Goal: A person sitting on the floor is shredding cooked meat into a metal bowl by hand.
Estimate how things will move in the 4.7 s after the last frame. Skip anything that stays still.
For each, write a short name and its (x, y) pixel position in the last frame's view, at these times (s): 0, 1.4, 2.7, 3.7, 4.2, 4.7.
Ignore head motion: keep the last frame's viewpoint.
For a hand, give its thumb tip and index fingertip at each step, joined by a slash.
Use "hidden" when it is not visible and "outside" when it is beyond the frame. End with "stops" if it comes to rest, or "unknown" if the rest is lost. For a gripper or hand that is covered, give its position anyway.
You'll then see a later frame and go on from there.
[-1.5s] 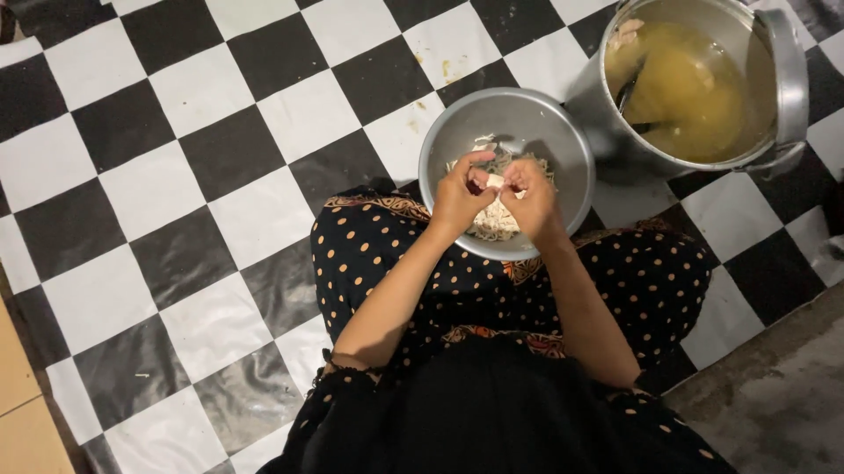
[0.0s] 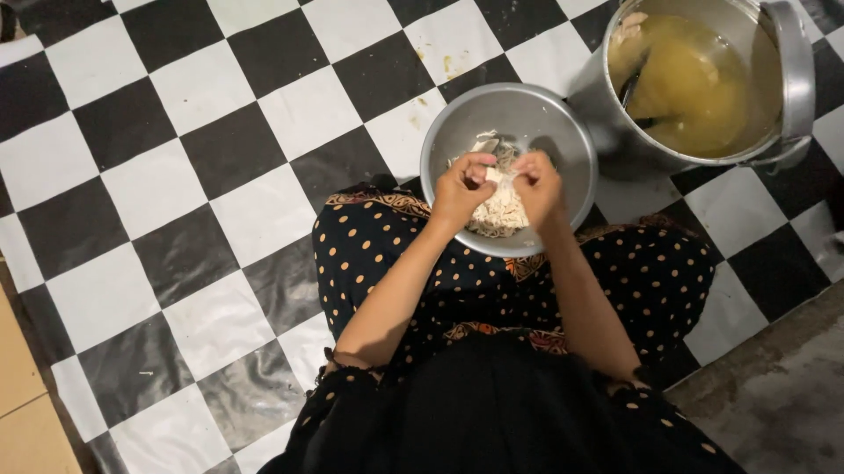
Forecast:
left hand: (495, 187)/(493, 164) (500, 185)/(497, 167) (503, 192)/(501, 175) (493, 183)/(496, 149) (502, 191)/(496, 191) (505, 184)/(499, 181)
right hand: (518, 176)/(516, 167) (525, 182)/(518, 175) (506, 185)/(505, 172) (507, 177)/(501, 165) (540, 174)/(532, 167) (516, 184)/(517, 169)

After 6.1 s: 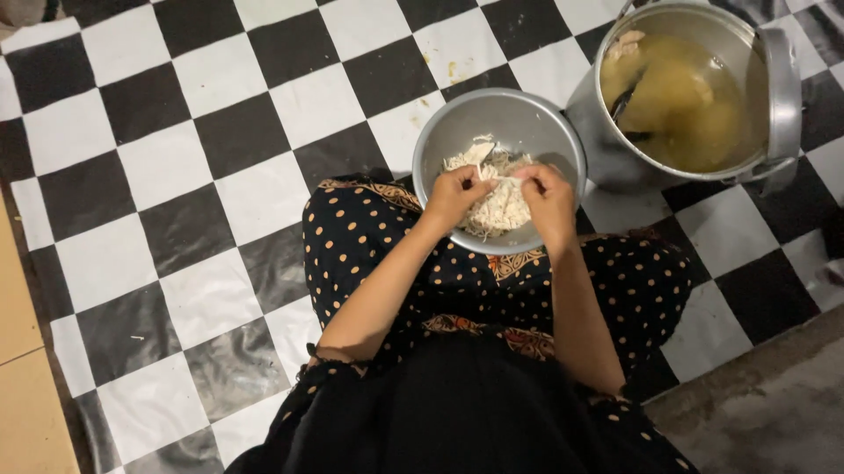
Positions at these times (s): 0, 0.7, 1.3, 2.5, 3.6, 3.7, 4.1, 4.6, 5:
left hand: (492, 188)/(475, 196) (496, 193)/(481, 195) (492, 191)/(488, 187) stops
right hand: (525, 186)/(517, 179) (504, 186)/(505, 174) (519, 178)/(513, 165) (504, 187)/(507, 174) (511, 187)/(512, 173) (525, 183)/(517, 179) (514, 186)/(514, 170) (516, 185)/(516, 167) (504, 192)/(506, 175)

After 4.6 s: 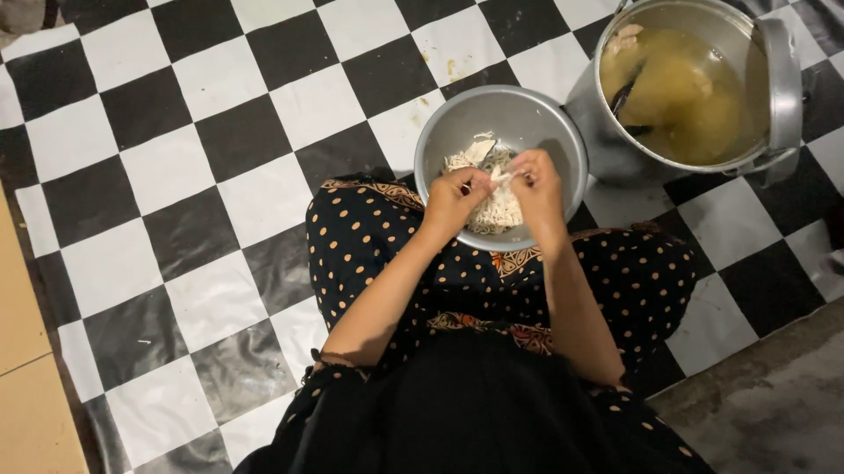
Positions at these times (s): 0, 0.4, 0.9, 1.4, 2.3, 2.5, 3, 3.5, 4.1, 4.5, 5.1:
small piece of cooked chicken: (498, 176) (499, 179) (503, 176) (505, 179) (516, 165) (506, 169) hidden hidden hidden hidden hidden
large chunk of cooked chicken: (480, 149) (480, 149) (480, 149) (480, 149) (480, 149) (480, 149) (480, 149) (480, 149) (497, 143) (506, 140) (480, 166)
left hand: (491, 193)/(492, 187) (489, 194)/(490, 186) (495, 188)/(492, 181) (497, 189)/(494, 183) (489, 182)/(489, 181) (494, 180)/(493, 177) (468, 227)/(468, 229) (461, 249)/(456, 250) (473, 163)/(474, 163) (495, 157)/(490, 154) (474, 173)/(479, 154)
right hand: (515, 180)/(515, 162) (504, 188)/(506, 171) (506, 182)/(508, 167) (505, 184)/(509, 169) (516, 174)/(509, 160) (505, 175)/(500, 160) (534, 184)/(525, 167) (532, 185)/(527, 173) (538, 183)/(533, 173) (533, 180)/(532, 168) (534, 178)/(540, 155)

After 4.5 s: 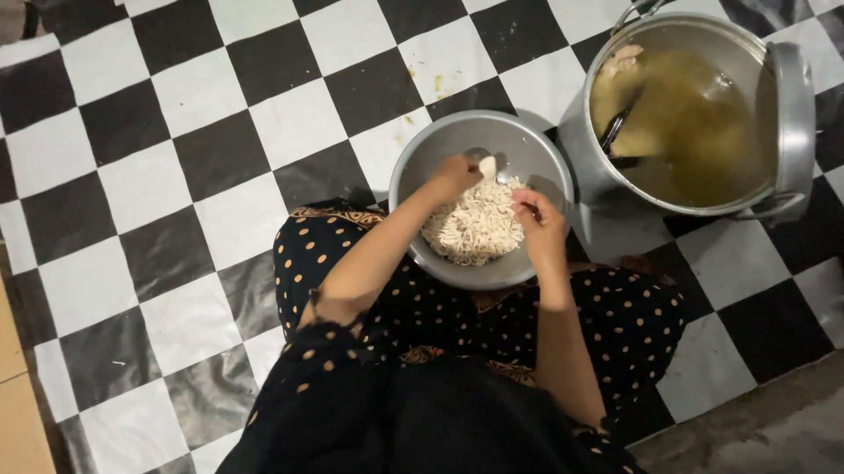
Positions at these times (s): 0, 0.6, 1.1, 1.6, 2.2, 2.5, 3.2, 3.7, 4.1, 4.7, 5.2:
large chunk of cooked chicken: (487, 167) (451, 201) (454, 208) (439, 208) (437, 201) (448, 211) (446, 205) (457, 214) (457, 219) (463, 222) (456, 212)
left hand: (481, 178)/(477, 173) (453, 199)/(459, 180) (466, 209)/(466, 191) (466, 210)/(466, 188) (459, 204)/(455, 179) (471, 210)/(471, 193) (468, 208)/(468, 185) (475, 213)/(477, 193) (476, 217)/(477, 199) (475, 216)/(480, 208) (476, 214)/(474, 173)
right hand: (515, 207)/(515, 194) (516, 206)/(522, 183) (489, 208)/(495, 182) (484, 216)/(484, 191) (501, 211)/(501, 200) (476, 215)/(480, 204) (500, 215)/(499, 205) (489, 206)/(493, 191) (483, 217)/(483, 202) (480, 221)/(492, 201) (484, 216)/(485, 205)

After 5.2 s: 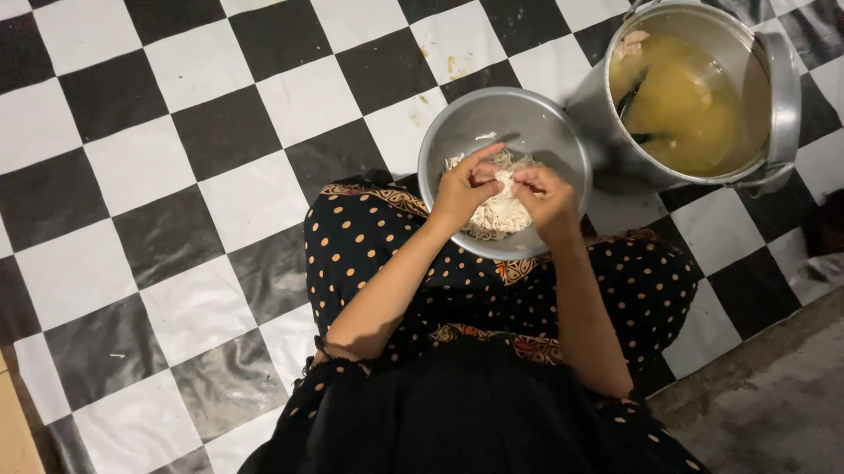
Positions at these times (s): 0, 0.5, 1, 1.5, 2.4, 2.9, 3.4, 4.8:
left hand: (502, 187)/(500, 146) (506, 183)/(497, 155) (496, 178)/(495, 159) (503, 185)/(497, 168) stops
right hand: (513, 187)/(513, 176) (521, 183)/(526, 166) (541, 180)/(532, 173) (529, 181)/(528, 176) (531, 182)/(528, 172) (542, 183)/(536, 170) (526, 181)/(522, 167) (512, 191)/(520, 167)

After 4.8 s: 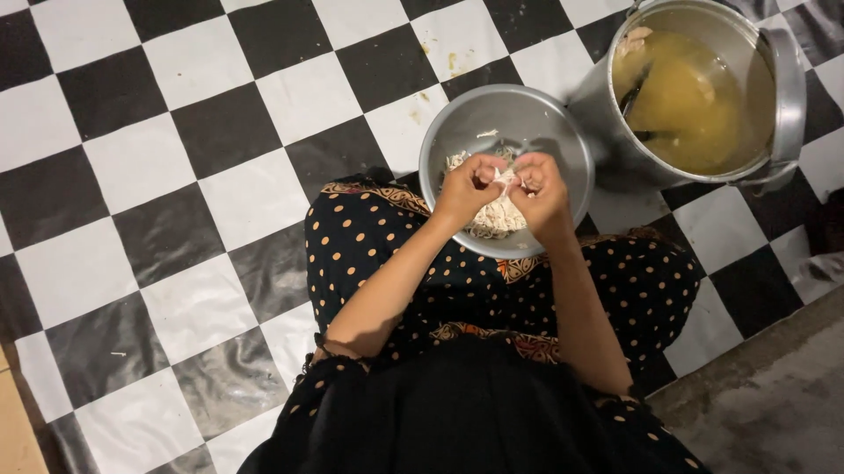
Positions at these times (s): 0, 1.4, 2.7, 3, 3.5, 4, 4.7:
large chunk of cooked chicken: (504, 176) (502, 166) (505, 176) (505, 169) (505, 172) (504, 174) (545, 170)
left hand: (504, 186)/(501, 166) (503, 178)/(497, 154) (500, 187)/(494, 149) (505, 183)/(490, 135) (502, 183)/(490, 139) (496, 185)/(492, 145) (488, 173)/(487, 154)
right hand: (514, 188)/(522, 164) (534, 179)/(525, 170) (512, 183)/(517, 171) (516, 184)/(510, 178) (506, 182)/(509, 174) (507, 187)/(510, 177) (537, 175)/(537, 164)

